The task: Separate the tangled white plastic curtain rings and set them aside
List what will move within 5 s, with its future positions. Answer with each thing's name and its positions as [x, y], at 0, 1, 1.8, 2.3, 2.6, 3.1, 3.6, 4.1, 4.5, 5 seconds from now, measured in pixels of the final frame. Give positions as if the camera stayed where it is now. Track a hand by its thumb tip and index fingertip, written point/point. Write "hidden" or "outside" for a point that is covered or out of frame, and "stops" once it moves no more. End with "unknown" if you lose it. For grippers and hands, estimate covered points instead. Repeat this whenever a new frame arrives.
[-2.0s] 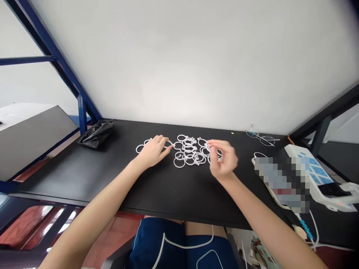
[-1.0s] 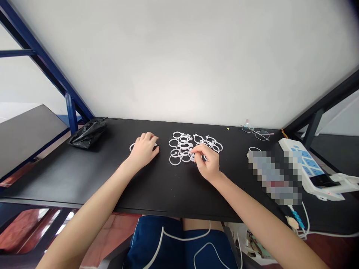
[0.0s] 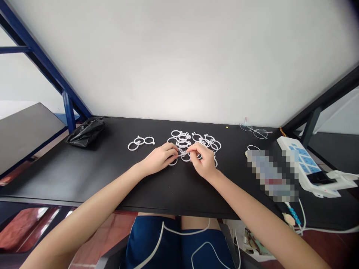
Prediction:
white plastic curtain ring: hidden [180, 149] [178, 151] [175, 152] [175, 152] [174, 152] [174, 154] stops
left hand: [176, 157]/[178, 158] [180, 160]/[177, 159] [178, 157]/[184, 146] [179, 158]/[183, 144] [179, 158]/[181, 144] [178, 156]/[179, 151] [179, 158]/[180, 153] [179, 158]/[180, 154] stops
right hand: [193, 151]/[188, 155] [189, 154]/[181, 150] [186, 152]/[184, 152] [184, 154]/[180, 153] [185, 154]/[180, 153] [184, 155]/[183, 159] [185, 156]/[185, 162] stops

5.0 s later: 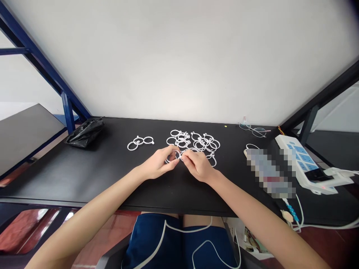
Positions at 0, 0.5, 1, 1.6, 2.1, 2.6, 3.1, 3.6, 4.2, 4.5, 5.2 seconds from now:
white plastic curtain ring: [173, 155] [171, 154] [165, 147] [153, 143] [152, 142] [156, 145] [156, 146] [155, 147] [154, 148] hidden hidden
white plastic curtain ring: [170, 158] [170, 158] [170, 158] [174, 165] [178, 167] [177, 168] [181, 162] [179, 165] stops
left hand: [178, 160]/[179, 155] [177, 162]/[175, 154] [170, 147]/[169, 141] [158, 143]/[155, 140] [158, 140]/[156, 140] [161, 143]/[161, 144] [160, 145]/[161, 147] [160, 146]/[162, 145] [159, 145]/[160, 141] [157, 144]/[159, 136] [162, 145]/[164, 137]
right hand: [184, 156]/[185, 163] [187, 152]/[187, 158] [180, 158]/[179, 159] [173, 174]/[174, 169] [178, 171]/[180, 175] [172, 173]/[179, 171] [176, 162]/[177, 166] [175, 167]/[178, 166] [174, 167]/[180, 168] stops

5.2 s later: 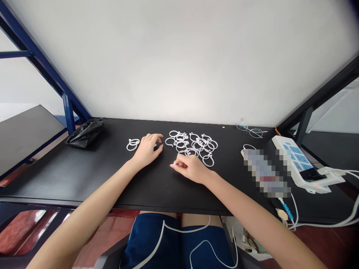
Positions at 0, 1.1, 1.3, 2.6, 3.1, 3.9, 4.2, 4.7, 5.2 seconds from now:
white plastic curtain ring: [177, 164] [175, 155] [174, 151] [172, 151] [172, 150] stops
left hand: [161, 145]/[163, 138] [178, 161]/[181, 150] [176, 156]/[178, 145] [175, 157]/[178, 146] [175, 155]/[177, 147] [175, 158]/[175, 142] [173, 153]/[174, 140] [173, 153]/[175, 142] [173, 153]/[174, 144]
right hand: [172, 166]/[179, 168] [178, 157]/[180, 157] [179, 155]/[180, 155] [178, 156]/[180, 158] [179, 156]/[178, 155] [181, 152]/[181, 153] [183, 150]/[183, 151] [181, 152]/[182, 153] [181, 152]/[181, 153]

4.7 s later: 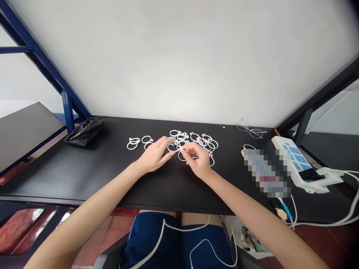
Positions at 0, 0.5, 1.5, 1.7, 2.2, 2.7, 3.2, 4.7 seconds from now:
left hand: [174, 152]/[176, 141] [174, 153]/[175, 144] [173, 153]/[175, 143] [173, 153]/[174, 142] [173, 153]/[174, 141] [173, 153]/[174, 143] [175, 157]/[176, 146] [176, 155]/[174, 156]
right hand: [182, 151]/[183, 152] [182, 151]/[182, 153] [181, 152]/[182, 153] [181, 152]/[182, 154] [180, 153]/[182, 155] [180, 153]/[182, 155] [178, 156]/[179, 156] [179, 157]/[185, 164]

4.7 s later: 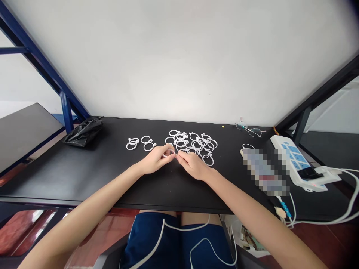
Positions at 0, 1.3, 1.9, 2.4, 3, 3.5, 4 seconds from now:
white plastic curtain ring: [169, 152] hidden [140, 142] stops
white plastic curtain ring: [169, 140] [169, 140] [169, 140] [169, 140] [170, 142] [172, 145] [171, 148]
left hand: [175, 155]/[173, 155] [150, 140]/[140, 139] [170, 149]/[167, 134] [167, 149]/[171, 146] [169, 148]/[171, 149] [173, 152]/[175, 153] [176, 155]/[175, 141]
right hand: [178, 157]/[184, 164] [174, 162]/[177, 168] [195, 140]/[193, 132] [181, 155]/[177, 144] [181, 151]/[179, 147] [181, 151]/[179, 148] [181, 150]/[179, 151]

